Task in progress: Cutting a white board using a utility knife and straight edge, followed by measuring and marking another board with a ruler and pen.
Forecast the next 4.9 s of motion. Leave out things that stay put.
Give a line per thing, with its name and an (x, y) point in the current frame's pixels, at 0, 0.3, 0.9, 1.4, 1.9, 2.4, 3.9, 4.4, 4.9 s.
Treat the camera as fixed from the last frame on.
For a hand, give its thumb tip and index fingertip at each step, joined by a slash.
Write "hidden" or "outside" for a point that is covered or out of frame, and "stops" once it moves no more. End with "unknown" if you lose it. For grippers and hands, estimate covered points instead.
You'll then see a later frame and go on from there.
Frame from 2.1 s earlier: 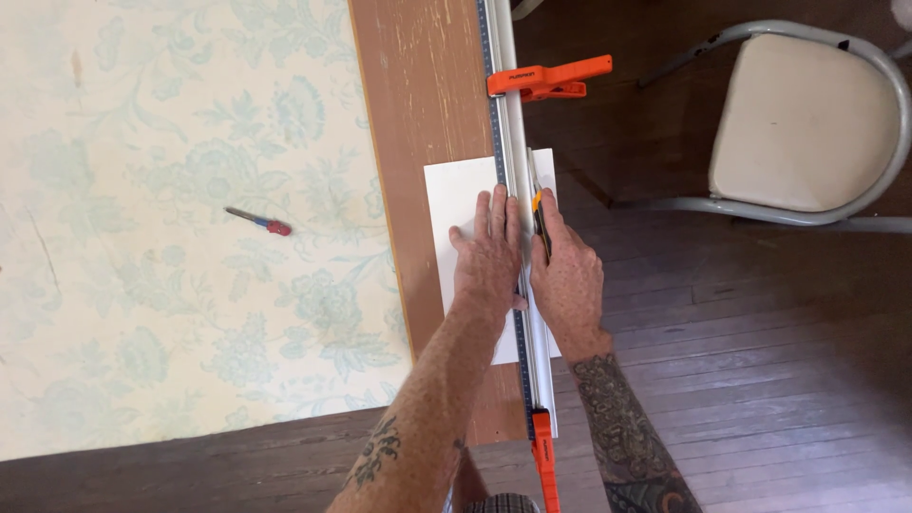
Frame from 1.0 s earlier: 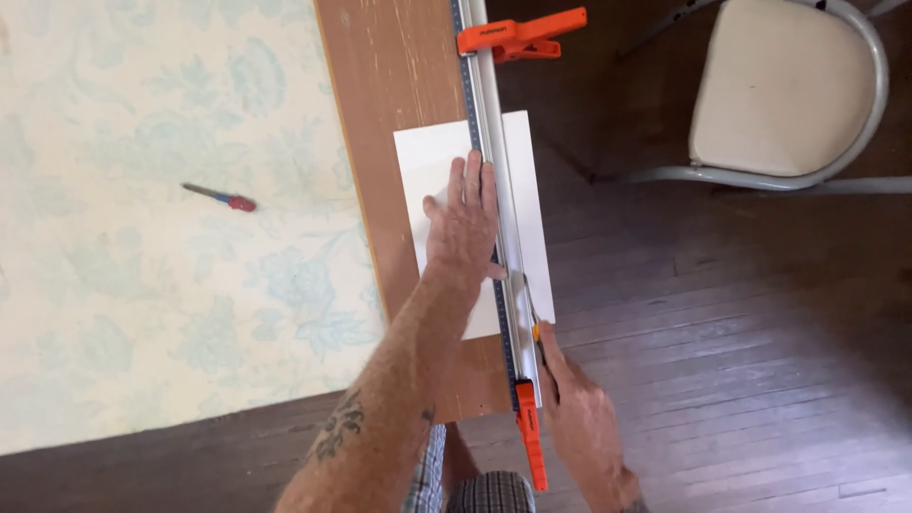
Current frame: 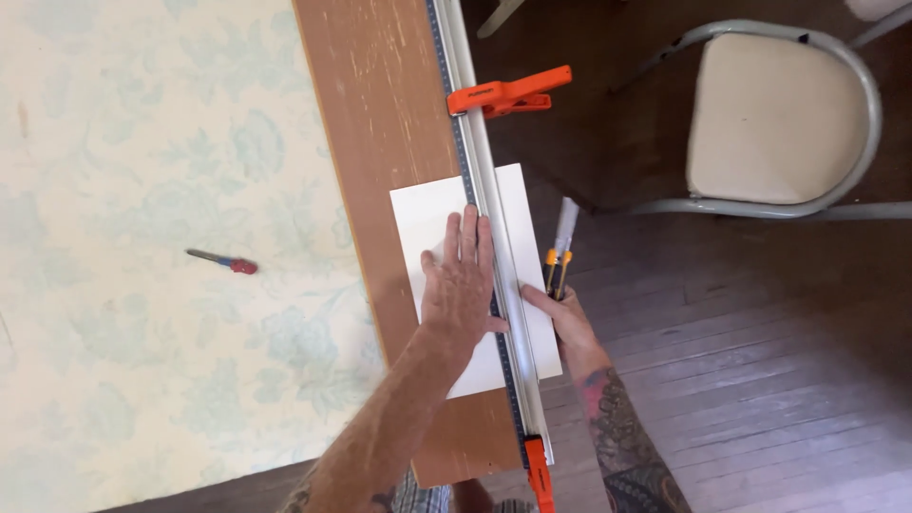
yellow and black utility knife: (559, 259) (560, 258) (558, 238) (542, 166) (570, 266) (561, 303) (509, 218) (513, 250) (539, 369)
right hand: (513, 288)/(522, 289) (519, 280)/(527, 285) (522, 265)/(538, 268) (504, 184)/(511, 199) (538, 302)/(548, 297) (530, 345)/(524, 325) (515, 257)/(514, 204) (520, 288)/(515, 235) (544, 413)/(546, 358)

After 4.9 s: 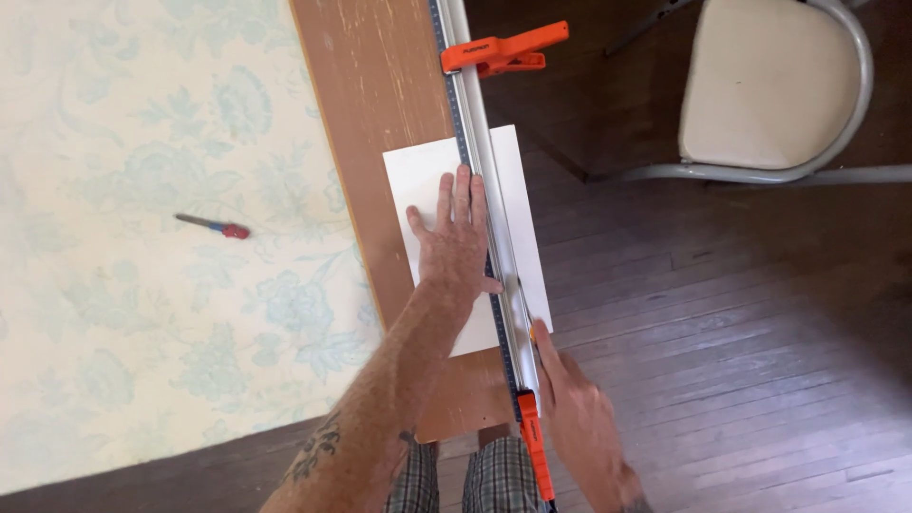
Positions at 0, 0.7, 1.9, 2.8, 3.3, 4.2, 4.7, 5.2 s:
yellow and black utility knife: (533, 333) (526, 215) (526, 293) (560, 201) (547, 172) (513, 183) (501, 181) (517, 264)
right hand: (537, 374)/(540, 322) (526, 253)/(533, 201) (535, 333)/(532, 282) (522, 228)/(532, 224) (506, 202)/(508, 199) (514, 219)/(521, 161) (508, 221)/(505, 167) (526, 302)/(522, 251)

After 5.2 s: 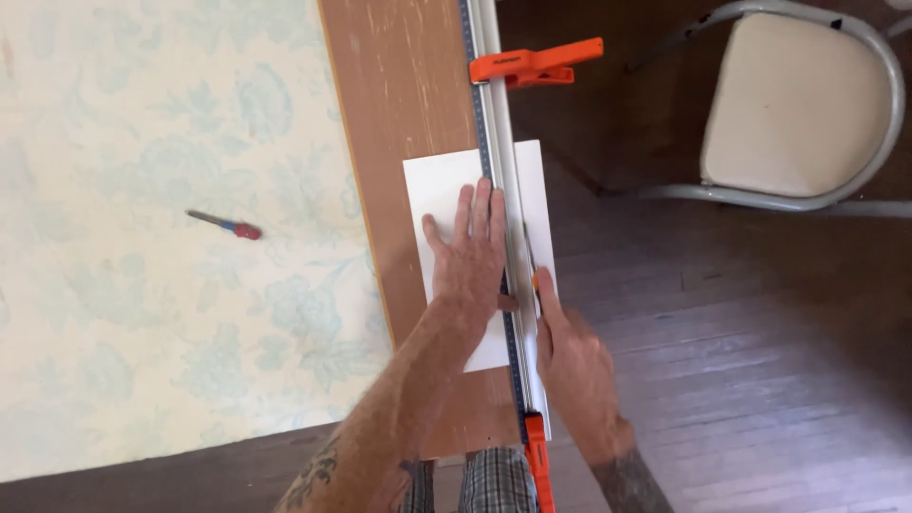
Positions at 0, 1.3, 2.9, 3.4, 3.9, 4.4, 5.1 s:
yellow and black utility knife: (536, 284) (526, 200) (622, 484) (571, 234) (559, 227) (550, 201) (526, 207)
right hand: (542, 324)/(541, 271) (528, 237)/(535, 182) (615, 486)/(614, 464) (527, 261)/(538, 263) (524, 247)/(525, 256) (546, 243)/(570, 185) (530, 250)/(532, 197)

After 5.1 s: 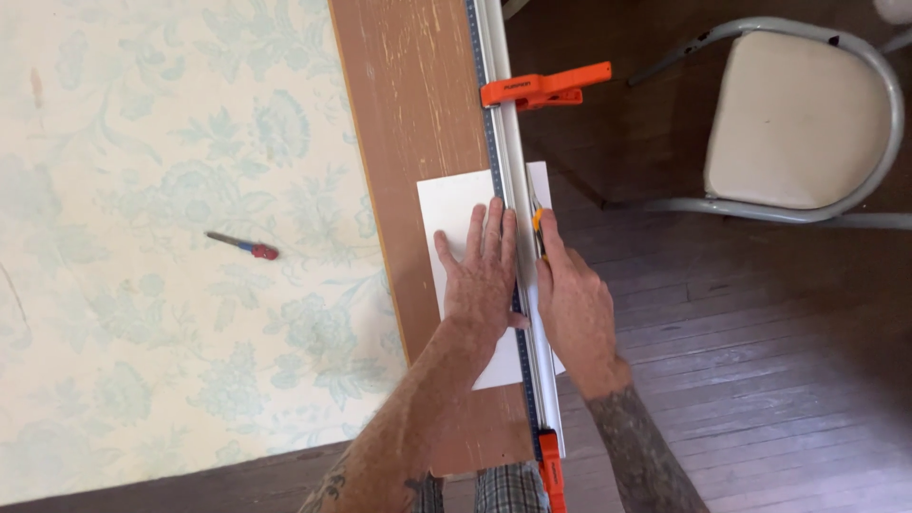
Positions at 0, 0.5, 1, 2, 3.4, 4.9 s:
yellow and black utility knife: (537, 224) (568, 401) (564, 256) (535, 198) (562, 352) (549, 232)
narrow white board strip: hidden hidden hidden hidden (559, 260) (748, 372)
right hand: (542, 265)/(544, 214) (578, 450)/(582, 395) (567, 309)/(578, 252) (539, 234)/(542, 182) (560, 365)/(544, 330) (532, 244)/(533, 228)

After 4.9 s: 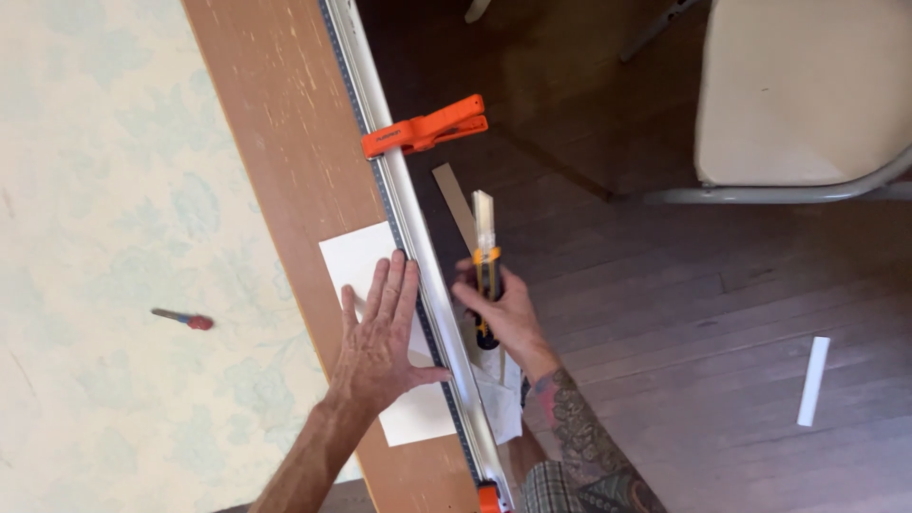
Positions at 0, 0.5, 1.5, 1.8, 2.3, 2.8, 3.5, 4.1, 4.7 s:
yellow and black utility knife: (486, 268) (424, 281) (240, 313) stops
orange spring clamp: (425, 130) (425, 130) (440, 137) (520, 25) (131, 182) (140, 174) stops
orange spring clamp: (489, 499) (489, 499) (489, 499) (489, 499) (489, 499) (489, 499) outside (545, 364) (457, 251)
aluminium straight edge: (416, 249) (416, 249) (416, 249) (416, 249) (416, 249) (416, 249) (416, 249) (416, 249) (359, 121)
left hand: (453, 382)/(416, 265) (446, 358)/(411, 285) (456, 372)/(425, 321) (455, 375)/(425, 320) (449, 373)/(416, 320) (454, 367)/(421, 316) (458, 363)/(430, 318) (477, 362)/(424, 322) (483, 360)/(429, 332)
right hand: (458, 287)/(467, 267) (391, 290)/(408, 248) (461, 160)/(480, 148) (511, 79)/(516, 48) (169, 214)/(116, 150) unknown

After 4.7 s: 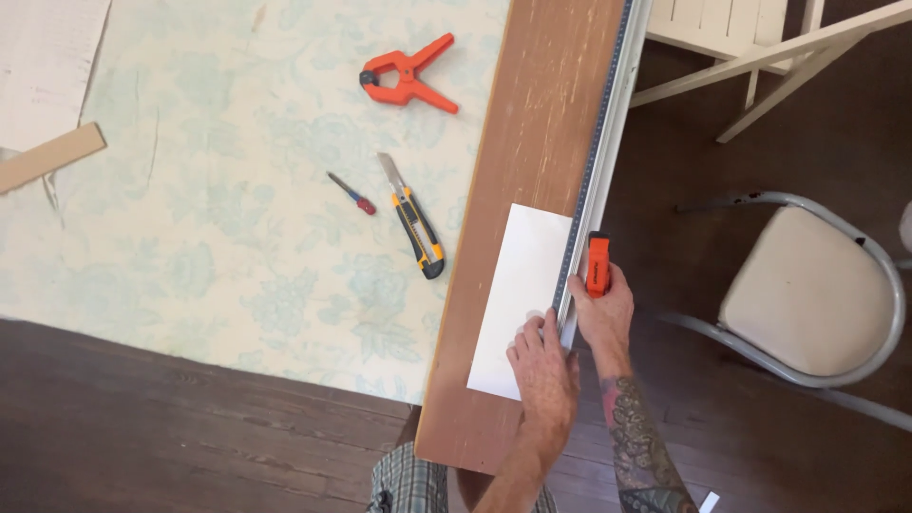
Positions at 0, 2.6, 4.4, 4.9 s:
orange spring clamp: (598, 266) (338, 108) stops
aluminium straight edge: (604, 143) (162, 93) hidden hidden
white board: (520, 299) (520, 299) (391, 315) (257, 309)
left hand: (573, 356)/(551, 313) (233, 286)/(191, 274) unknown
right hand: (575, 280)/(588, 275) (527, 334)/(521, 330) (433, 310)/(446, 307) (300, 273)/(313, 264)

